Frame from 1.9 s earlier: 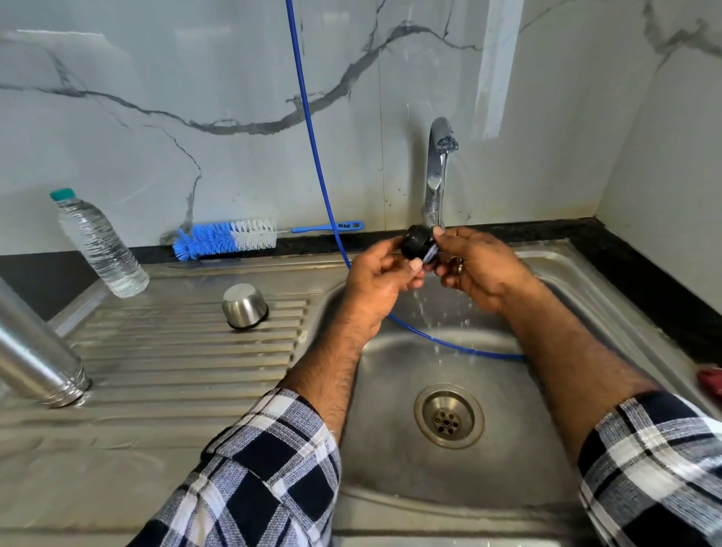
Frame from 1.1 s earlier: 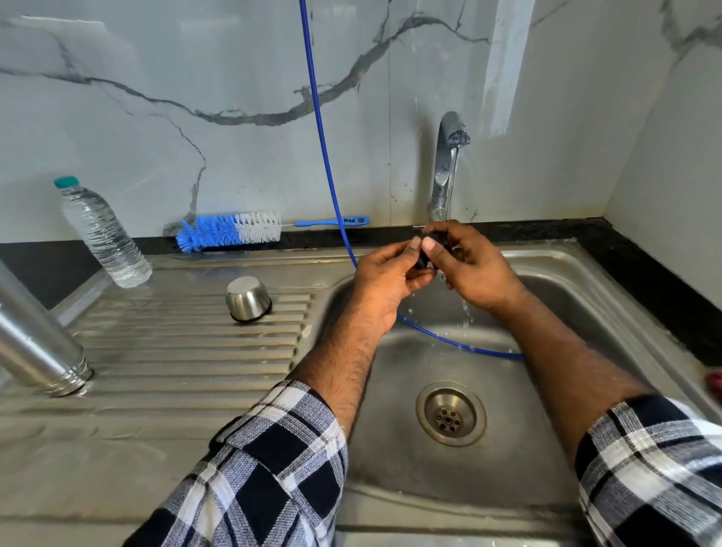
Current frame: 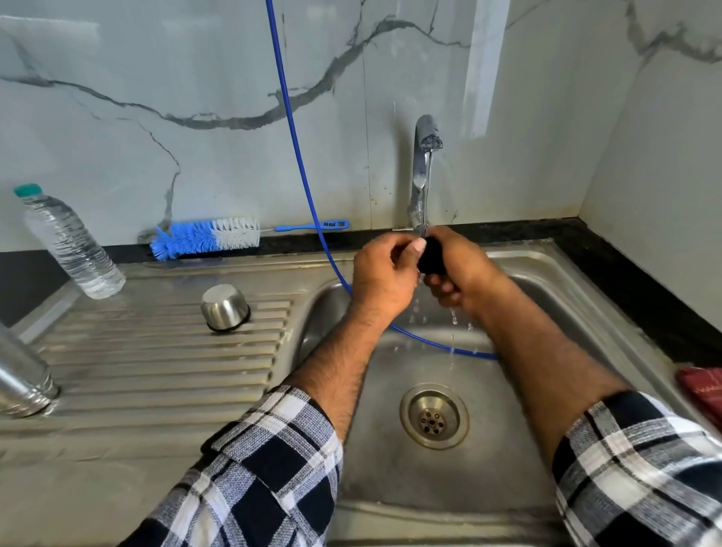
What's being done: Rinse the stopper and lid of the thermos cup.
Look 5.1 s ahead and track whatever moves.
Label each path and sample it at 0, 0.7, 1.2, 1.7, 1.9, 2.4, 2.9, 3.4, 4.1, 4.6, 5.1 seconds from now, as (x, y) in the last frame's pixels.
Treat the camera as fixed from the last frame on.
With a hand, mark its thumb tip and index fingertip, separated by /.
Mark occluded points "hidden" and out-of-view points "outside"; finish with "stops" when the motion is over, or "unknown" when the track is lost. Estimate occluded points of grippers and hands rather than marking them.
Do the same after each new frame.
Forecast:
black thermos stopper: (431, 256) (430, 255) (420, 250) (395, 244) (399, 241) (431, 255) (424, 252) (415, 249) (430, 261) (412, 264) (410, 265)
left hand: (417, 238)/(415, 246) (416, 239)/(412, 242) (409, 237)/(413, 252) (377, 248)/(388, 250) (382, 243)/(391, 247) (432, 277)/(414, 259) (413, 269)/(416, 249) (403, 259)/(398, 241) (410, 264)/(400, 249) (424, 285)/(402, 253) (426, 291)/(405, 255)
right hand: (431, 229)/(420, 267) (435, 221)/(424, 264) (430, 218)/(421, 249) (401, 245)/(396, 228) (412, 252)/(412, 224) (425, 219)/(438, 237) (422, 222)/(440, 238) (421, 225)/(423, 246) (438, 245)/(430, 256) (423, 257)/(420, 249) (424, 253)/(425, 253)

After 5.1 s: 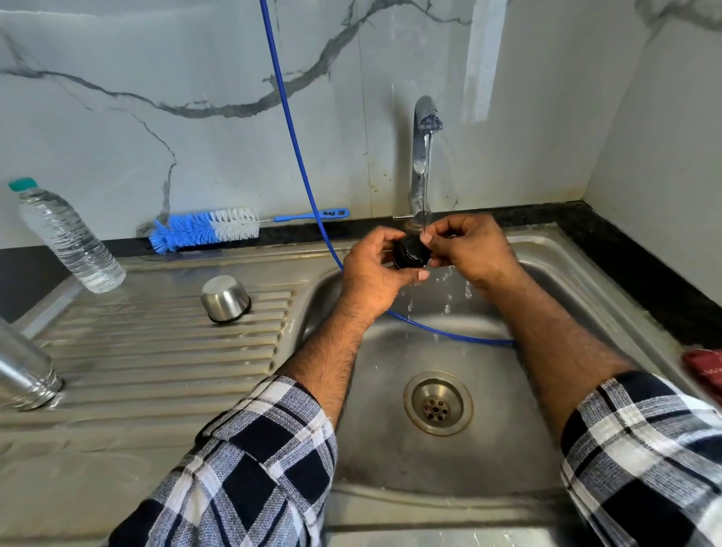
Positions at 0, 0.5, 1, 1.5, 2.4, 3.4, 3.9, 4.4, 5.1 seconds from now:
black thermos stopper: (412, 252) (409, 247) (414, 242) (419, 251) (422, 261) (428, 257) (426, 257) (428, 257) (424, 262)
left hand: (428, 278)/(406, 241) (421, 272)/(410, 228) (416, 254)/(414, 233) (421, 270)/(412, 241) (436, 276)/(417, 252) (439, 273)/(421, 249) (436, 273)/(418, 249) (439, 274)/(419, 249) (436, 282)/(413, 254)
right hand: (425, 239)/(427, 239) (419, 236)/(424, 235) (426, 227)/(428, 231) (425, 240)/(423, 235) (429, 240)/(427, 234) (438, 249)/(436, 231) (436, 248)/(434, 230) (437, 249)/(435, 230) (412, 249)/(427, 243)

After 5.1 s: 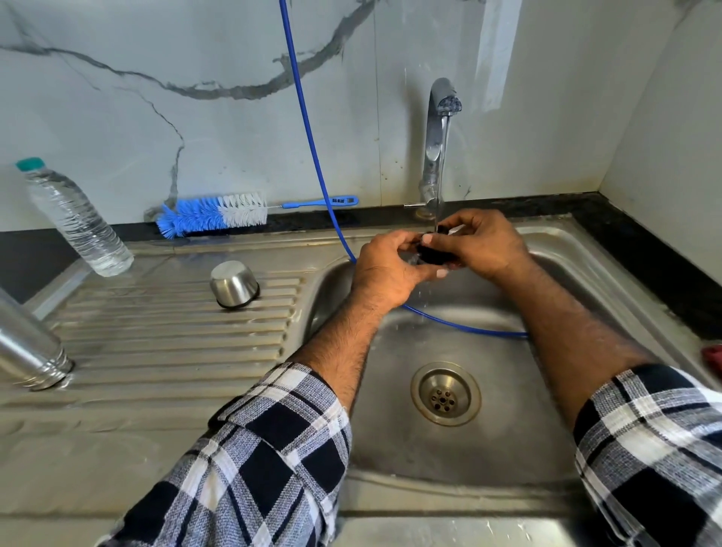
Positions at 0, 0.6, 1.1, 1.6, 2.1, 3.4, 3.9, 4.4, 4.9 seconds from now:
black thermos stopper: (435, 250) (432, 253) (433, 247) (428, 247) (424, 241) (450, 248) (448, 251) (439, 247) (436, 246)
left hand: (448, 272)/(424, 242) (378, 251)/(386, 239) (386, 248)/(395, 239) (403, 260)/(404, 241) (423, 250)/(418, 232) (431, 270)/(408, 233) (447, 275)/(423, 237) (446, 263)/(436, 241) (451, 260)/(435, 240)
right hand: (424, 238)/(439, 232) (423, 241)/(434, 233) (444, 250)/(420, 254) (425, 252)/(430, 230) (442, 231)/(439, 229) (453, 233)/(460, 236) (452, 238)/(462, 238) (463, 217)/(457, 235) (450, 223)/(446, 233)

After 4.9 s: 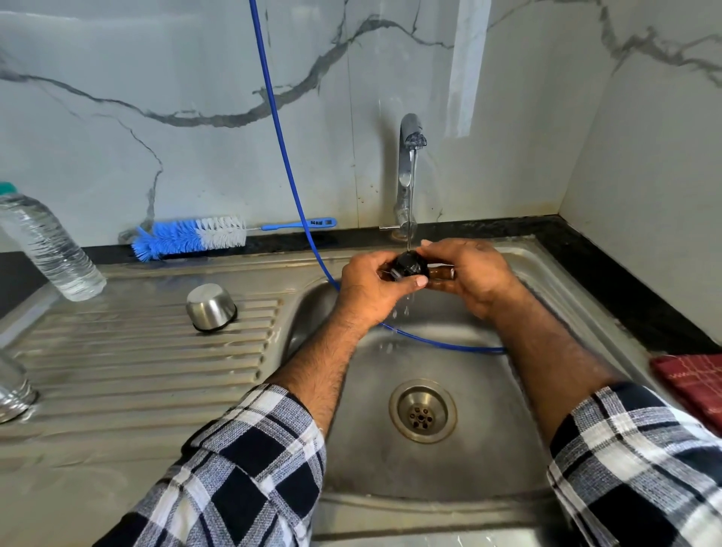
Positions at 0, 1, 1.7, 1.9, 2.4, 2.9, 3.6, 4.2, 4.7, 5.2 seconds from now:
black thermos stopper: (408, 267) (422, 266) (405, 261) (368, 253) (142, 281) (93, 344) (98, 350) stops
steel cup-shaped thermos lid: (211, 307) (211, 307) (211, 307) (211, 307) (211, 307) (211, 307) (213, 301) (215, 296) (419, 261) (406, 255)
left hand: (424, 281)/(409, 261) (385, 271)/(376, 263) (367, 260)/(367, 257) (317, 257)/(318, 259) (56, 347)/(47, 351) (41, 373)/(42, 366) (41, 372)/(36, 368) (135, 310)/(127, 304) (354, 262)/(357, 258) (395, 267)/(381, 236)
right hand: (422, 245)/(418, 255) (409, 262)/(419, 246) (400, 244)/(409, 232) (374, 233)/(371, 232) (136, 318)/(145, 268) (83, 370)/(100, 327) (110, 337)/(124, 293) (183, 308)/(202, 275) (421, 249)/(417, 255) (412, 230)/(401, 246)

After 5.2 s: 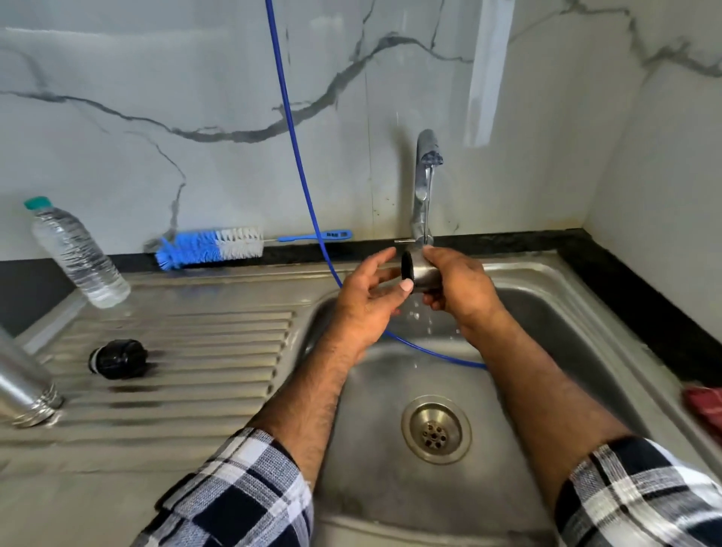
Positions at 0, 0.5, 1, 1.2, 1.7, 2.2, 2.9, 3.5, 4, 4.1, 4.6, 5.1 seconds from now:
steel cup-shaped thermos lid: (422, 271) (415, 273) (420, 279) (419, 277) (426, 279) (411, 278) (416, 279) (425, 272) (421, 277) (427, 286) (416, 277) (435, 284)
left hand: (410, 284)/(396, 252) (412, 277)/(412, 264) (418, 272)/(423, 271) (405, 259)/(428, 283) (428, 295)/(416, 253) (406, 259)/(425, 291) (409, 263)/(425, 288) (427, 284)/(418, 254) (428, 301)/(416, 259) (434, 312)/(420, 258) (413, 275)/(424, 282) (437, 305)/(426, 265)
right hand: (428, 247)/(416, 262) (415, 253)/(407, 251) (432, 240)/(419, 265) (419, 250)/(415, 257) (444, 244)/(425, 286) (408, 253)/(408, 259) (419, 243)/(419, 270) (437, 240)/(427, 274) (424, 244)/(418, 272) (427, 256)/(419, 291) (419, 252)/(416, 265) (430, 253)/(429, 302)

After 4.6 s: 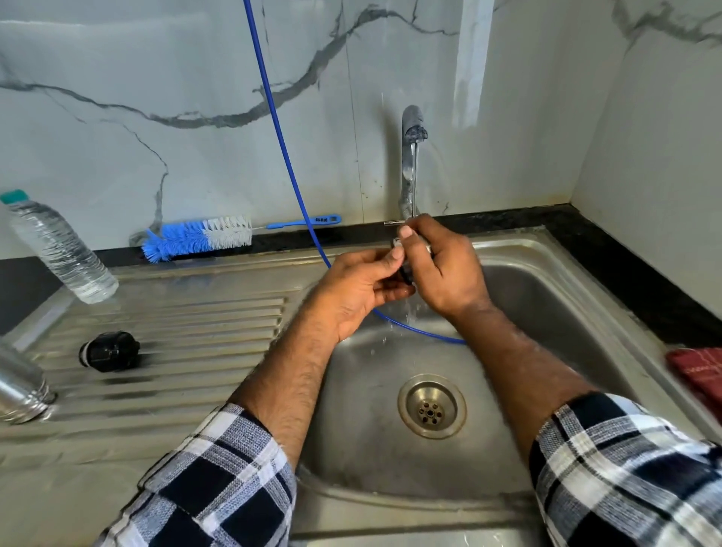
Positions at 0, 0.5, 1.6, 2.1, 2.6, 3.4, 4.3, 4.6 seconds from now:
steel cup-shaped thermos lid: (405, 256) (425, 262) (398, 254) stops
left hand: (402, 253)/(413, 260) (427, 281)/(415, 243) (400, 255)/(404, 255) (387, 242)/(400, 262) (394, 231)/(411, 260) (376, 246)/(395, 254) (393, 257)/(390, 239) (390, 259)/(385, 241)
right hand: (407, 230)/(404, 244) (418, 230)/(419, 279) (403, 226)/(407, 241) (389, 228)/(387, 231) (403, 213)/(404, 242) (405, 221)/(411, 255) (404, 224)/(405, 259) (416, 229)/(405, 261)

